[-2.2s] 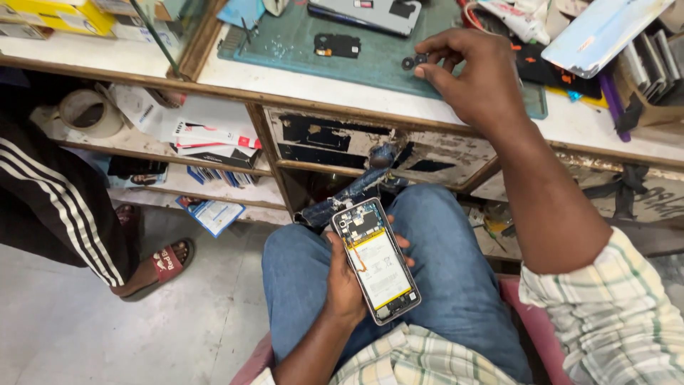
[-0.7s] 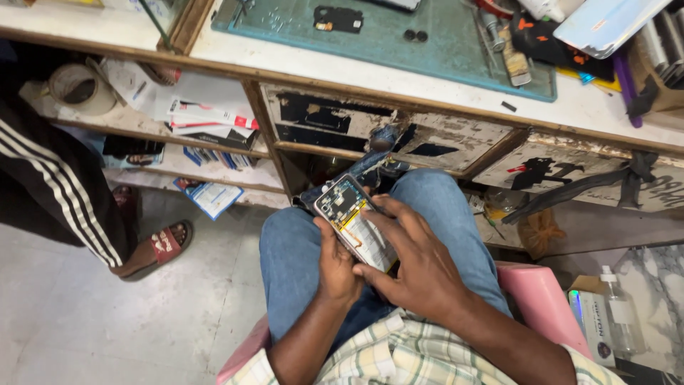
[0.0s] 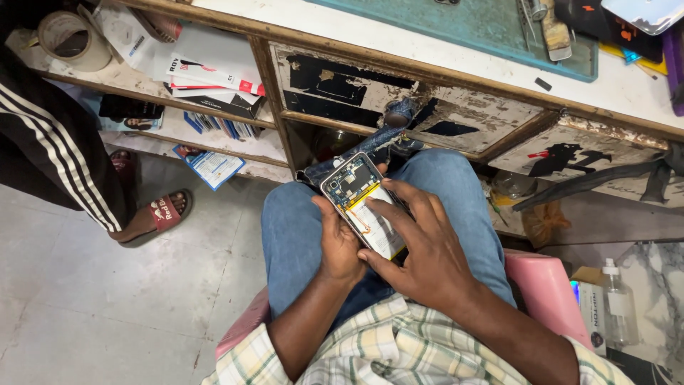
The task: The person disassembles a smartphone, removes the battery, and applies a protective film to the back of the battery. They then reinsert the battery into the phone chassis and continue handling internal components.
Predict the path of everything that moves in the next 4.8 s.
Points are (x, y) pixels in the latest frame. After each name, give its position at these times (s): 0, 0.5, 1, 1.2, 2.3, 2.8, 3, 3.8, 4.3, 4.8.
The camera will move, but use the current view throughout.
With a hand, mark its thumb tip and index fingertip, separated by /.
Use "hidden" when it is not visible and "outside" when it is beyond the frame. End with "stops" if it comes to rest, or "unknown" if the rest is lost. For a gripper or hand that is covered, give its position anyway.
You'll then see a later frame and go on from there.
opened smartphone with pink frame: (370, 211) (372, 211) (372, 212) (370, 211) (370, 212) (370, 213) (371, 213) (378, 222) stops
left hand: (311, 196)/(369, 169) (316, 198)/(374, 171) (315, 198)/(373, 171) (313, 198)/(373, 171) (314, 199)/(374, 171) (314, 201)/(374, 172) (315, 200)/(376, 172) (324, 203)/(383, 183) (326, 205)/(381, 183) (321, 202)/(386, 180)
right hand: (364, 257)/(372, 200) (364, 258)/(374, 201) (363, 264)/(377, 198) (362, 262)/(379, 197) (364, 257)/(377, 202) (366, 257)/(377, 202) (365, 258)/(377, 203) (380, 241)/(362, 221) (375, 239)/(365, 218) (406, 134)/(405, 117)

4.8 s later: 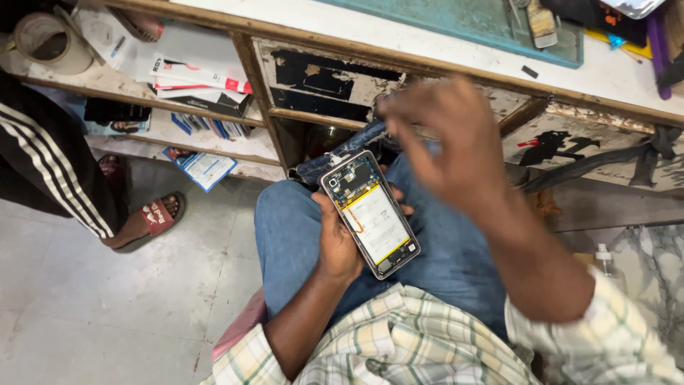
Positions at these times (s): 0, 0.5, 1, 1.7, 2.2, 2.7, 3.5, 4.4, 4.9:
opened smartphone with pink frame: (371, 215) (369, 217) (369, 218) (375, 223) (379, 227) stops
black motherboard cover plate: hidden hidden (369, 2) (386, 157) (377, 180) (373, 183) (378, 182) (457, 154) (458, 14)
left hand: (312, 200)/(377, 175) (309, 197)/(381, 170) (310, 196)/(382, 171) (319, 191)/(392, 179) (323, 195)/(395, 190) (324, 195)/(396, 192) (324, 193)/(396, 191) (325, 193)/(397, 185) (324, 195)/(399, 186)
right hand: (395, 128)/(393, 111) (382, 9)/(392, 2) outside (401, 158)/(388, 138) (391, 178)/(378, 161) (388, 182)/(376, 165) (399, 176)/(385, 162) (452, 160)/(436, 146) (491, 0)/(495, 9)

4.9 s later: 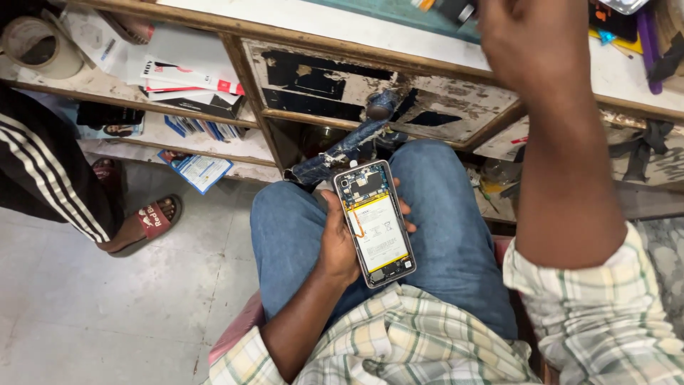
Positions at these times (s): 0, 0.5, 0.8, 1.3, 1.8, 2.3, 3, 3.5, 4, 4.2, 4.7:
opened smartphone with pink frame: (375, 225) (375, 224) (376, 221) (372, 223) (376, 223) (381, 224) (383, 225) (376, 226) (380, 228) (374, 224) (366, 212)
left hand: (320, 192)/(395, 182) (320, 191)/(397, 181) (321, 196)/(391, 185) (323, 203)/(378, 186) (328, 206)/(381, 189) (333, 207)/(388, 202) (335, 207)/(387, 198) (328, 201)/(378, 192) (330, 204)/(377, 193) (322, 198)/(378, 187) (307, 192)/(360, 177)
right hand: outside/(490, 4) (473, 19)/(485, 7) (379, 193)/(398, 125) (358, 220)/(388, 139) (358, 215)/(387, 140) (364, 213)/(381, 159) (365, 212)/(383, 163) (365, 210)/(378, 158) (362, 209)/(379, 160) (373, 208)/(394, 151) (386, 232)/(387, 205)

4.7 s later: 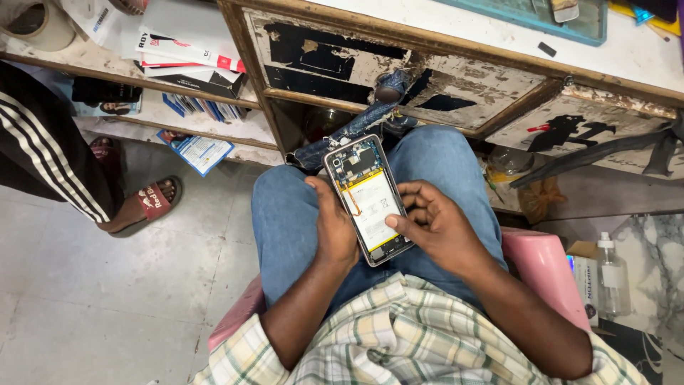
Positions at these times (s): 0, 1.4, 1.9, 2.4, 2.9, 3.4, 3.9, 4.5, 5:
opened smartphone with pink frame: (370, 200) (378, 190) (392, 194) (407, 206) (423, 208) stops
black motherboard cover plate: hidden hidden outside (448, 80) (427, 170) (418, 171) stops
left hand: (308, 179)/(364, 163) (368, 188)/(360, 154) (368, 197)/(369, 159) (380, 203)/(385, 164) (385, 207)/(406, 159) (387, 211)/(405, 161) stops
right hand: (391, 220)/(392, 192) (396, 226)/(401, 163) unknown

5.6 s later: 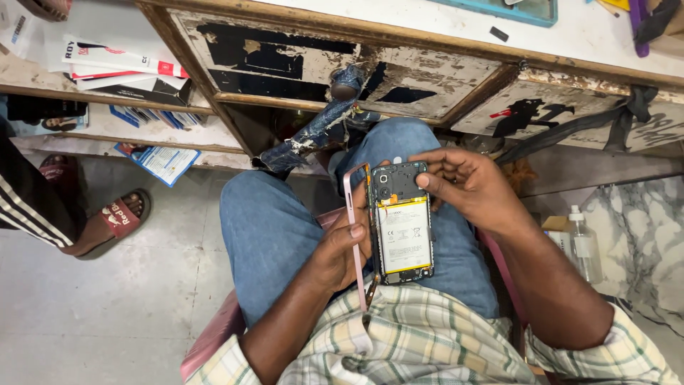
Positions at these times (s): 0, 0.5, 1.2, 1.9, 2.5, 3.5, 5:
opened smartphone with pink frame: (402, 222) (406, 225) (409, 228) (392, 214) (382, 208) (383, 202) (380, 199)
black motherboard cover plate: (400, 181) (405, 184) (408, 188) (387, 171) (370, 165) stops
left hand: (363, 228)/(385, 170) (368, 234)/(392, 173) (380, 234)/(387, 173) (377, 220)/(372, 163) (369, 212)/(355, 160) (365, 206)/(352, 159) (351, 192)/(361, 164)
right hand: (420, 182)/(410, 163) (425, 186)/(416, 167) (403, 193)/(401, 164) (399, 192)/(405, 141) (399, 218)/(399, 172) (380, 250)/(387, 174) (370, 247)/(385, 170)

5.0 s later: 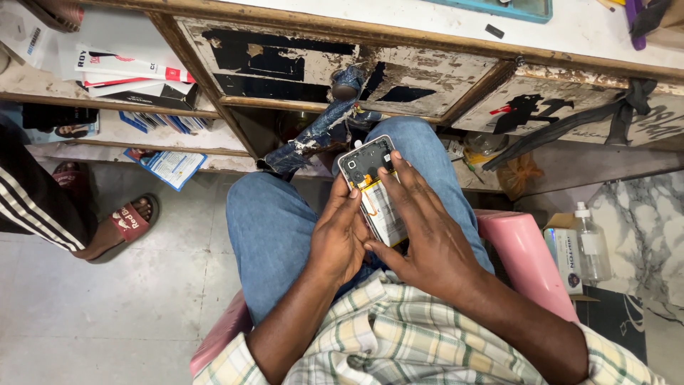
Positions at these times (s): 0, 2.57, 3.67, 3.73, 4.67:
small black dual camera lens cover: hidden outside (394, 157) stops
left hand: (351, 190)/(361, 162) (359, 208)/(354, 166) (351, 209)/(355, 170) (350, 209)/(355, 171) (359, 214)/(356, 169)
right hand: (370, 244)/(384, 167) (415, 7)/outside (405, 165)/(397, 137) stops

